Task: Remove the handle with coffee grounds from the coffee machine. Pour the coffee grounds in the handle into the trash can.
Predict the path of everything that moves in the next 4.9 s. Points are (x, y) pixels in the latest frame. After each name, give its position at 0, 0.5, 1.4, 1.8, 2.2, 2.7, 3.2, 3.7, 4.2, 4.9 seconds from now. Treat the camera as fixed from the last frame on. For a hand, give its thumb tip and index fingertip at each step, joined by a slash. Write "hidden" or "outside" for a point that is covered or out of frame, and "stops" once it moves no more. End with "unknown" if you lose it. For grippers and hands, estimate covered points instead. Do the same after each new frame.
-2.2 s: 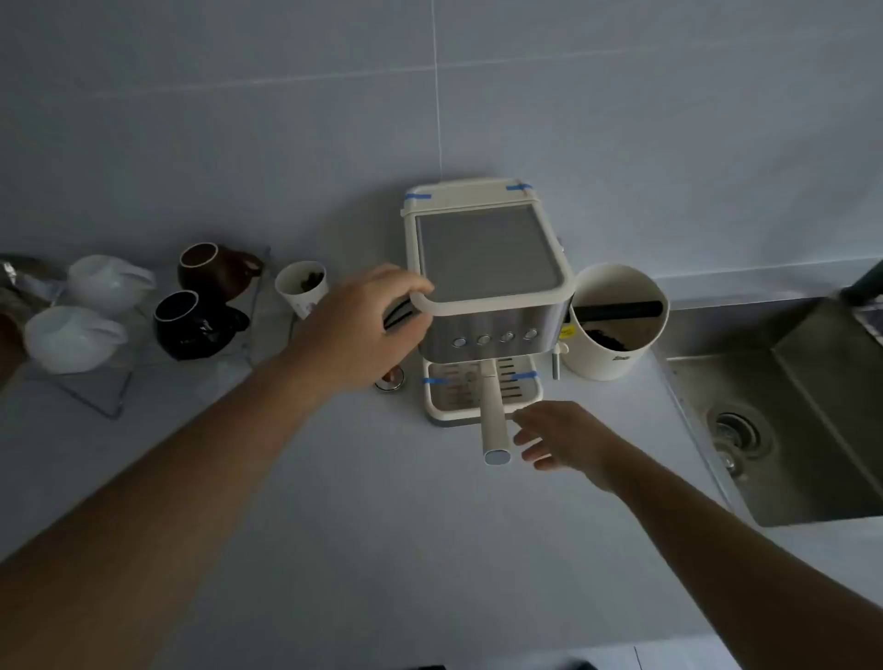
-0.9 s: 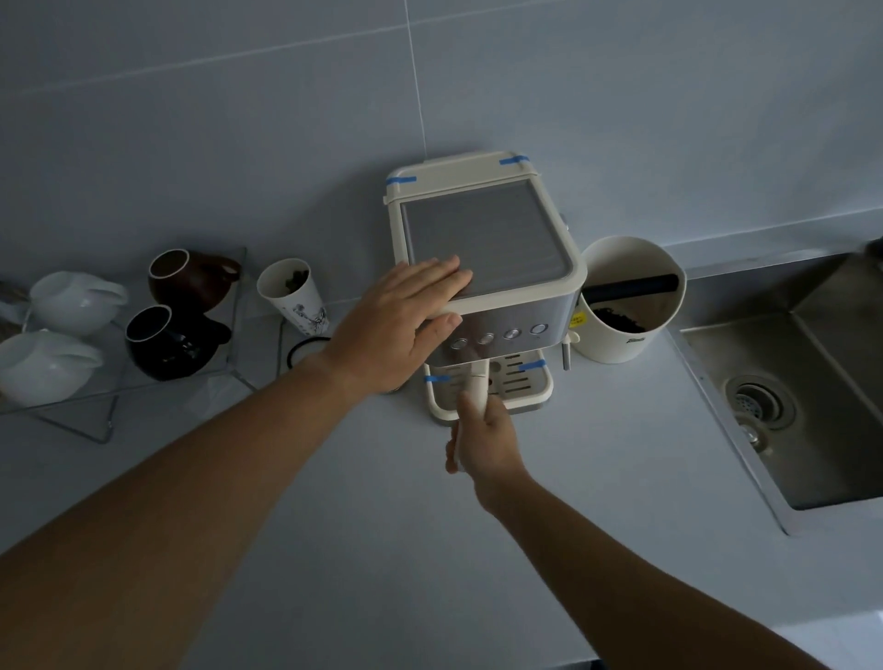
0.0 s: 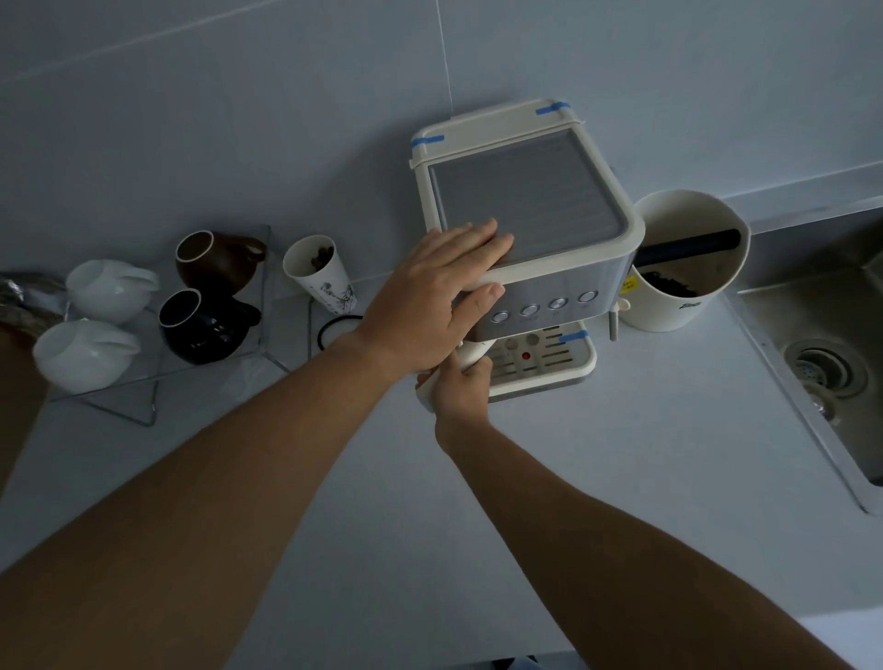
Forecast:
portafilter with cream handle: (466, 356) (470, 375) (567, 475) (655, 456) (779, 377) (798, 305) (776, 286) (759, 264) (745, 251) (710, 251)
left hand: (494, 281)/(502, 234) (495, 281)/(499, 237) (498, 280)/(499, 233) (514, 280)/(497, 245) (540, 272)/(505, 244) (541, 273)/(500, 238) (587, 258)/(550, 227) (624, 241)/(576, 211) stops
right hand: (446, 347)/(453, 351) (441, 387)/(444, 386) (543, 510)/(542, 511) (631, 496)/(627, 498) (759, 416)/(738, 417) (804, 328)/(760, 342) (780, 308)/(747, 321) (761, 284)/(731, 297) (735, 276)/(726, 283) (708, 300)/(724, 283)

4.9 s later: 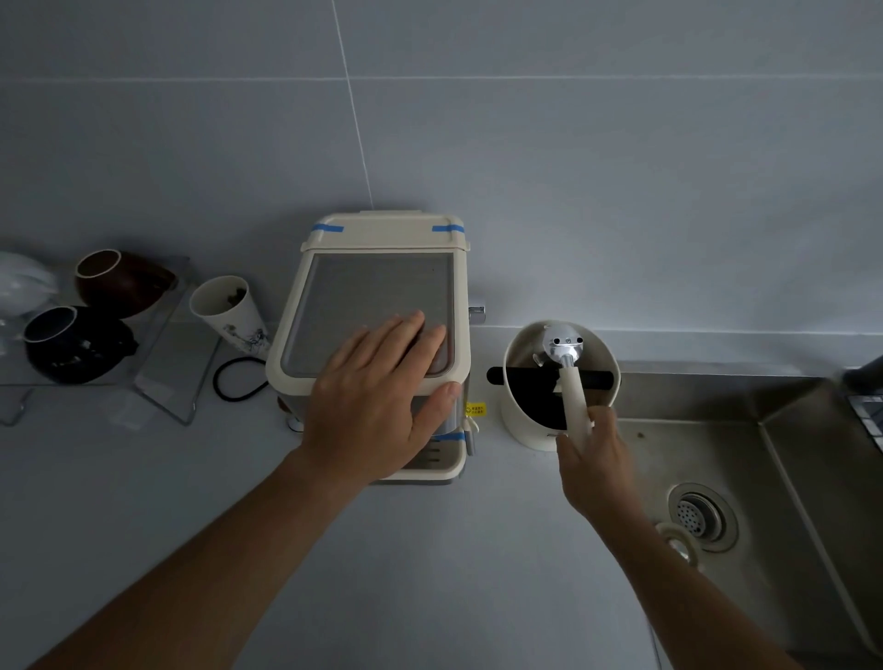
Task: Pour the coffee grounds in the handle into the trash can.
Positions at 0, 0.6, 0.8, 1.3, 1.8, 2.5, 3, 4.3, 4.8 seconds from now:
portafilter with cream handle: (573, 391) (579, 384) (576, 393) (573, 393) (579, 390) (579, 390) (596, 407) (595, 442) (662, 497)
left hand: (445, 379)/(428, 331) (445, 378)/(428, 330) (448, 378)/(428, 330) (445, 379)/(428, 329) (444, 378)/(427, 329) (445, 377)/(426, 330) (447, 379)/(427, 333) (492, 410)/(480, 371) (657, 461)/(663, 491)
right hand: (565, 437)/(580, 425) (567, 424)/(586, 414) (565, 433)/(582, 422) (565, 429)/(579, 423) (565, 430)/(582, 422) (566, 425)/(584, 420) (577, 438)/(575, 438) (593, 485)/(557, 473) (655, 554)/(610, 533)

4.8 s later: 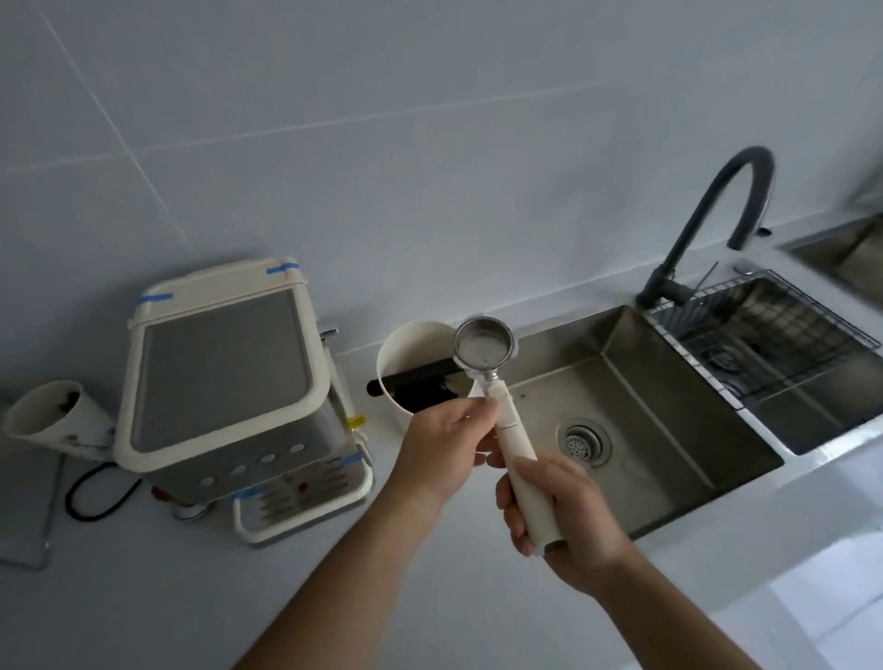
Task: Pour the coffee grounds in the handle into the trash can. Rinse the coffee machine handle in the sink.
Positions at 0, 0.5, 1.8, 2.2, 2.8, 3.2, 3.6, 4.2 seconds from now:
portafilter with cream handle: (508, 426) (645, 392) (686, 343) (686, 343) (702, 341) stops
left hand: (497, 400)/(509, 421) (637, 380)/(639, 391) (689, 334)/(691, 337) (689, 336)/(691, 335) (705, 337)/(710, 331) stops
right hand: (510, 468)/(483, 470) (661, 421)/(639, 430) (725, 349)/(710, 358) (724, 269)/(720, 270) (705, 270)/(704, 274) stops

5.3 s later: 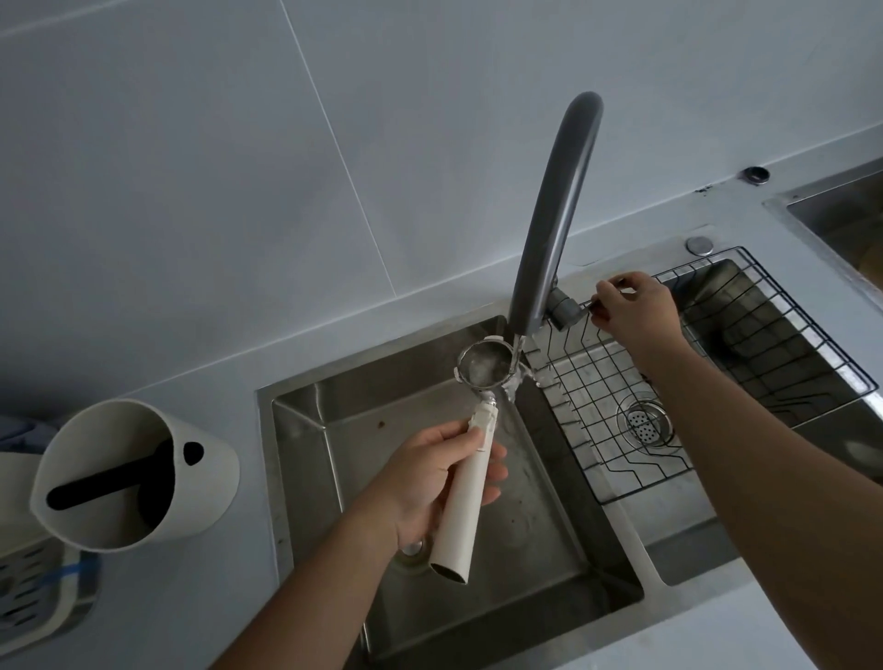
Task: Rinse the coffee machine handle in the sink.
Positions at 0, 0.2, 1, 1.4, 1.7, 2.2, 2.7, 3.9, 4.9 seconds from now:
portafilter with cream handle: (477, 450) (477, 446) (495, 455) (467, 471) (462, 472) (459, 454) (445, 449) (422, 440) (415, 447)
left hand: (486, 437)/(500, 434) (489, 427)/(500, 431) (513, 440)/(515, 442) (488, 459)/(491, 448) (476, 460)/(490, 455) (471, 445)/(484, 434) (465, 441)/(469, 417) (447, 440)/(437, 401) (434, 442)/(427, 407)
right hand: (600, 282)/(603, 284) (601, 283)/(603, 283) (600, 284)/(603, 283) (598, 284)/(601, 285) (600, 283)/(601, 285) (601, 281)/(601, 282) (602, 282)/(600, 283) (601, 277)/(597, 283) (596, 266)/(595, 263)

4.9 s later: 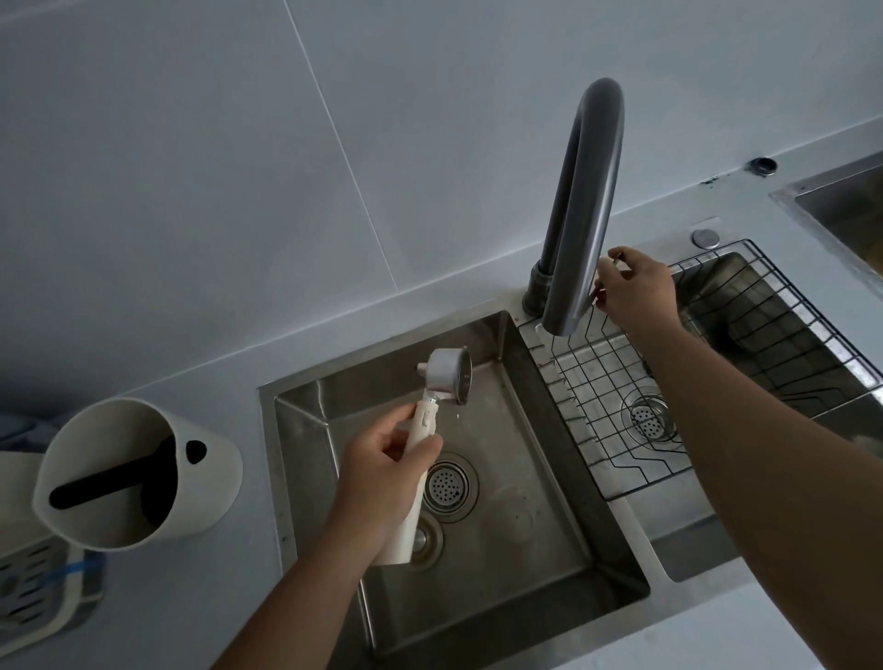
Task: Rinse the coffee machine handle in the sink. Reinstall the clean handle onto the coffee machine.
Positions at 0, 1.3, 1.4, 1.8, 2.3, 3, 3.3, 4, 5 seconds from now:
portafilter with cream handle: (419, 445) (427, 469) (425, 469) (413, 483) (398, 517) (348, 547) (251, 608) outside outside
left hand: (439, 440)/(431, 405) (438, 454)/(448, 438) (435, 454)/(445, 438) (419, 472)/(431, 451) (405, 499)/(421, 485) (352, 518)/(370, 504) (257, 576)/(272, 575) outside outside
right hand: (602, 260)/(601, 257) (601, 259)/(627, 247) (601, 264)/(629, 256) (554, 415)/(546, 406) (405, 575)/(405, 564) (338, 617)/(339, 590) outside/(247, 651) outside outside

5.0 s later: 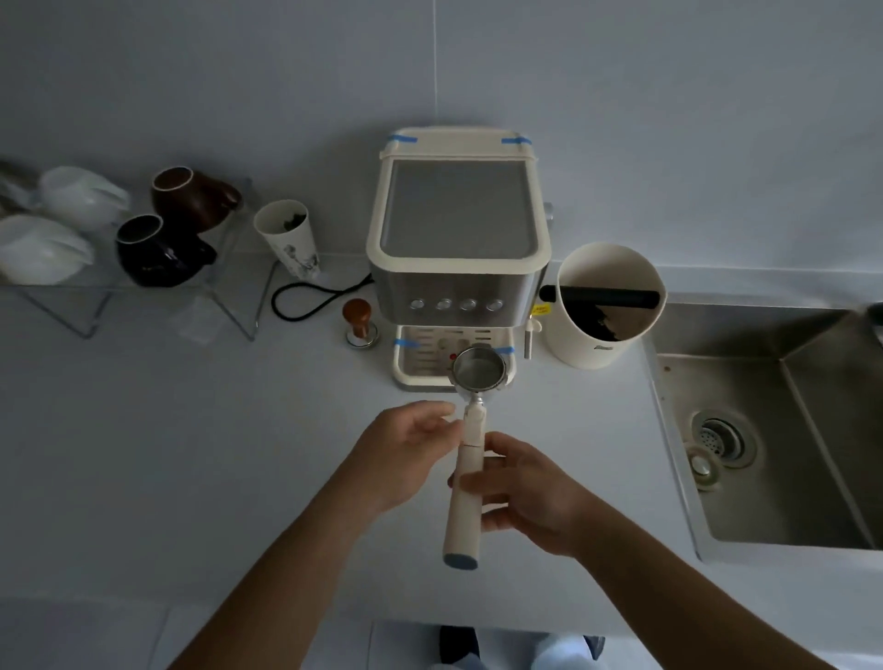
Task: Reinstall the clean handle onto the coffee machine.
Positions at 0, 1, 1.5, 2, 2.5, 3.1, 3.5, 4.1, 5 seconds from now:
portafilter with cream handle: (472, 448) (436, 398) (442, 369) (412, 353) (395, 343) (381, 337) (387, 335) (431, 353) (455, 355)
left hand: (463, 419)/(464, 402) (469, 257)/(474, 211) (468, 250)/(471, 202) (467, 249)/(462, 199) (469, 249)/(462, 200) (469, 248)/(462, 201) (469, 248)/(462, 201) (469, 249)/(462, 202) (461, 248)/(461, 207)
right hand: (459, 482)/(454, 449) (423, 420)/(423, 389) (430, 392)/(428, 358) (392, 366)/(399, 341) (376, 347)/(391, 332) (367, 331)/(383, 317) (372, 336)/(386, 318) (410, 370)/(409, 341) (432, 383)/(433, 353)

